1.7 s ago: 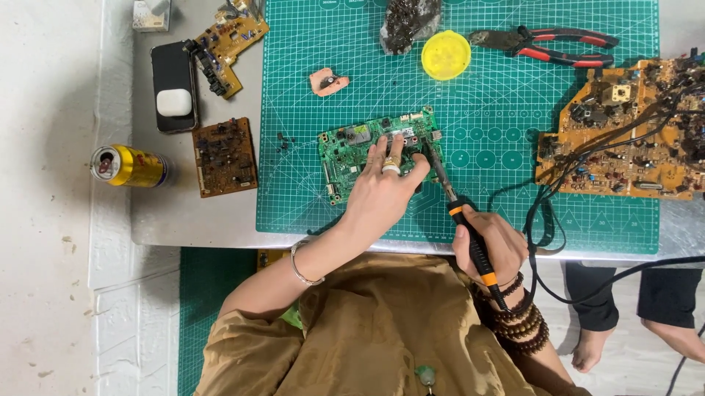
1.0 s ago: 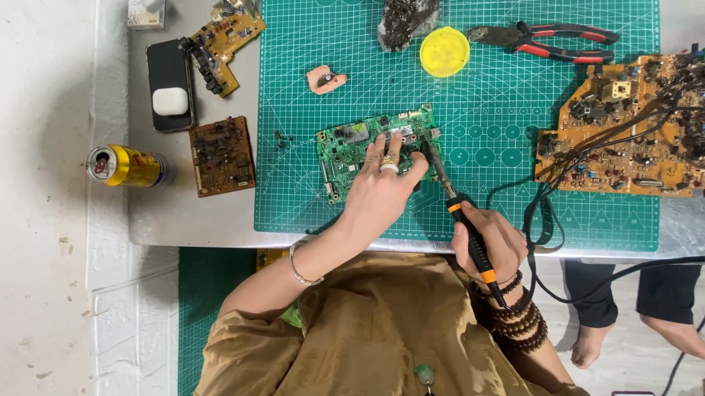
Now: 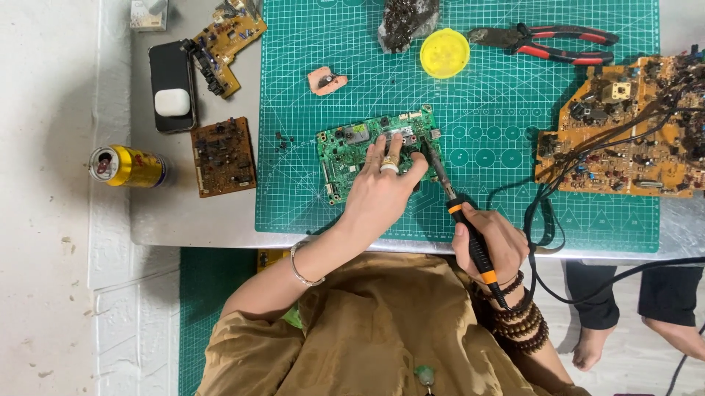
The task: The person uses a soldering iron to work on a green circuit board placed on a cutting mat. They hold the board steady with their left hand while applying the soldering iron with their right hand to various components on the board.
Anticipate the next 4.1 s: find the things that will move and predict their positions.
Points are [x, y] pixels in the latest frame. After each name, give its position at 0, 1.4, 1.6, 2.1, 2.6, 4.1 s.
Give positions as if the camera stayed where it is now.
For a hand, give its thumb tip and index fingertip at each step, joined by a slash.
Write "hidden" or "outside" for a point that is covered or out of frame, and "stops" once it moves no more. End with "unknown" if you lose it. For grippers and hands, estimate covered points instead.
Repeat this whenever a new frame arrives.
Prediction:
black tweezers: [420, 167] [419, 167] [416, 167] [410, 168] [403, 167] [393, 162]
left hand: [399, 166]/[417, 157] [402, 167]/[416, 158] [413, 170]/[416, 160] [417, 172]/[411, 164] [414, 163]/[408, 163] [401, 163]/[397, 160]

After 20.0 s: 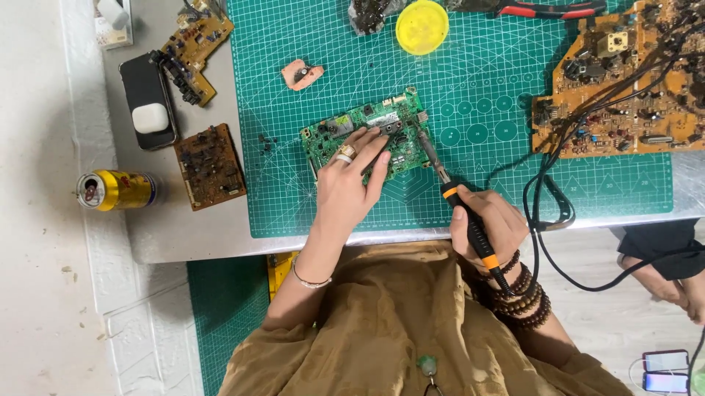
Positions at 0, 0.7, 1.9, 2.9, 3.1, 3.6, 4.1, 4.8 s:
black tweezers: [380, 153] [381, 153] [383, 150] [382, 142] [381, 143] [380, 142] [381, 142] [404, 150]
left hand: [386, 154]/[388, 142] [387, 156]/[388, 145] [388, 157]/[388, 148] [393, 156]/[395, 146] [394, 157]/[396, 144] [395, 156]/[397, 141] [395, 157]/[398, 142] [407, 150]/[406, 137]

